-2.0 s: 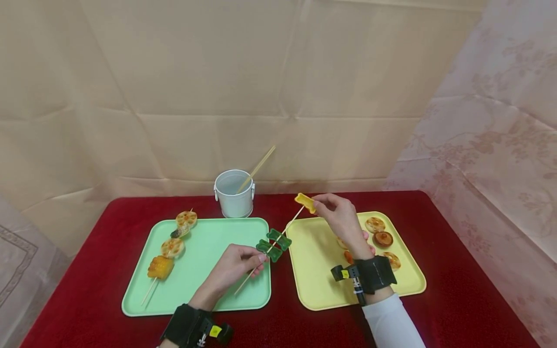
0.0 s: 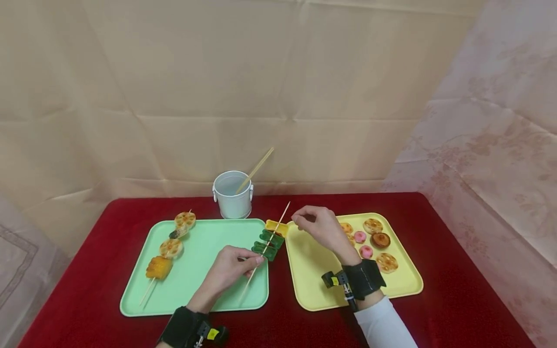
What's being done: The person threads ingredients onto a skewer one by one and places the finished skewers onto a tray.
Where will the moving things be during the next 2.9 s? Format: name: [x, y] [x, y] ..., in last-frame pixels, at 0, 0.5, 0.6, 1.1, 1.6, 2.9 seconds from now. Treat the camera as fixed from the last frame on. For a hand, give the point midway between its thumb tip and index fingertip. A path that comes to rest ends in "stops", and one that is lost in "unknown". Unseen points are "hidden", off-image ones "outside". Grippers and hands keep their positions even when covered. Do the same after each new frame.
bamboo skewer: [265, 249] [239, 252] [233, 253] [203, 262] [195, 263] [199, 237]
green pepper piece: [264, 250] [238, 254] [232, 254] [203, 260] [195, 261] hidden
green pepper piece: [272, 239] [245, 241] [239, 241] [210, 247] [199, 249] [198, 250]
yellow pepper piece: [277, 228] [251, 229] [245, 229] [215, 235] [203, 238] [202, 237]
left hand: [264, 261] [239, 262] [233, 263] [204, 271] [197, 272] [210, 249]

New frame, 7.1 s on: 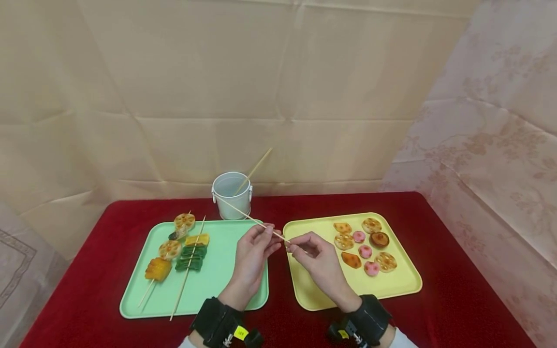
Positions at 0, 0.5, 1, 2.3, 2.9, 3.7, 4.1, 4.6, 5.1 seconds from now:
bamboo skewer: [264, 225] [263, 223] [264, 231] [259, 234] [260, 235] [264, 240] stops
orange-brown grilled chunk: [351, 260] [351, 260] [351, 260] [331, 229] [308, 203] [299, 198] [297, 200] [291, 206] [279, 217]
left hand: [274, 227] [275, 234] [271, 240] [261, 246] [255, 252] [255, 257] stops
right hand: [292, 244] [330, 231] [349, 253] [324, 227] [306, 203] [304, 195] [301, 197] [295, 203] [283, 213]

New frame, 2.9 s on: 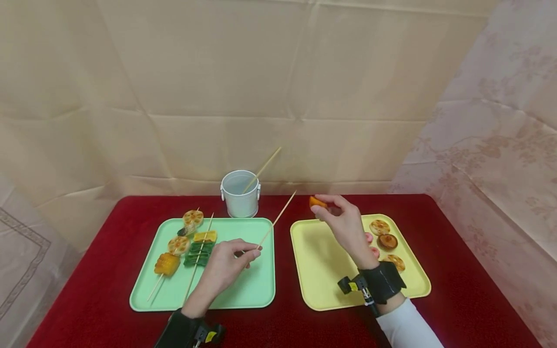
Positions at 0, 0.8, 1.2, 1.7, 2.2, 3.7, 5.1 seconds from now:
orange-brown grilled chunk: [318, 203] [308, 198] [306, 200] [300, 206] [288, 216] [272, 232] [270, 231]
left hand: [262, 251] [262, 256] [263, 257] [262, 256] [265, 255] [268, 242] [267, 240]
right hand: [315, 203] [312, 195] [310, 197] [303, 203] [291, 212] [296, 215] [351, 241]

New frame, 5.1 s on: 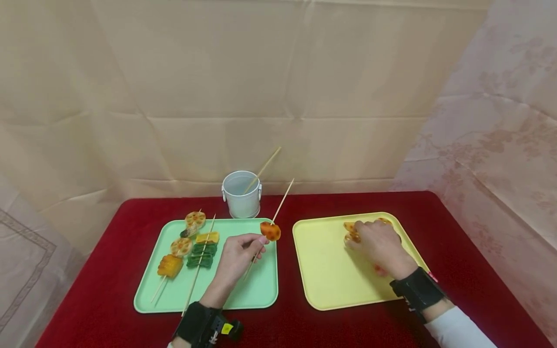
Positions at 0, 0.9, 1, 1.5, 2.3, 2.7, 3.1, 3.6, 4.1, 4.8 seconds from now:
bamboo skewer: [270, 229] [270, 229] [269, 230] [270, 229] [277, 239] [279, 240] [279, 240] stops
orange-brown grilled chunk: [271, 231] [271, 231] [270, 231] [270, 231] [273, 245] [275, 247] [275, 246] stops
lotus root slice: [350, 240] [339, 228] [334, 224] [317, 214] [318, 203] [320, 201] [318, 202] [306, 208] [294, 217] [285, 225]
left hand: [268, 240] [268, 240] [268, 240] [268, 241] [269, 252] [270, 255] [270, 255] [271, 253] stops
right hand: [354, 240] [334, 229] [328, 226] [314, 210] [320, 198] [324, 196] [322, 196] [313, 202] [303, 211] [293, 219]

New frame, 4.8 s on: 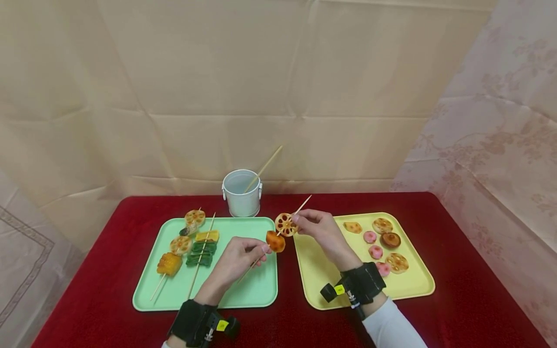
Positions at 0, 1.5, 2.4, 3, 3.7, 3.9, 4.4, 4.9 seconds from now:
golden half-round slice: [352, 227] [352, 227] [351, 222] [334, 206] [318, 205] [319, 204] [321, 199] [318, 203]
right hand: [293, 218] [348, 222] [355, 226] [332, 210] [321, 201] [323, 200] [325, 196] [320, 199]

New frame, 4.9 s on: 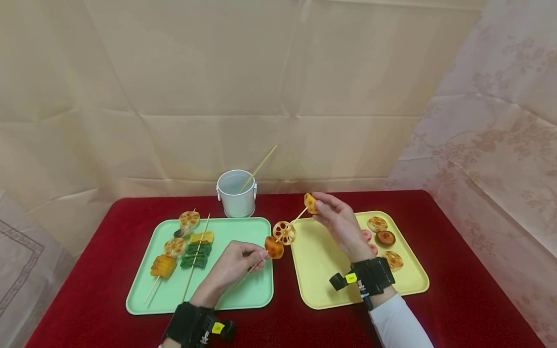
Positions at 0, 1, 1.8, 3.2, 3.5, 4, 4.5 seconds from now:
bamboo skewer: [275, 243] [273, 246] [262, 247] [212, 269] [215, 266] stops
orange-brown grilled chunk: [274, 247] [274, 246] [262, 251] [215, 266] stops
lotus root slice: [284, 233] [282, 230] [269, 236] [218, 250] [220, 248] stops
golden half-round slice: [311, 203] [294, 217] [280, 221] [223, 235] stops
left hand: [268, 256] [271, 258] [258, 264] [209, 279] [213, 278] [214, 274] [229, 228]
right hand: [315, 199] [299, 211] [291, 218] [294, 214] [293, 215] [296, 214] [295, 198]

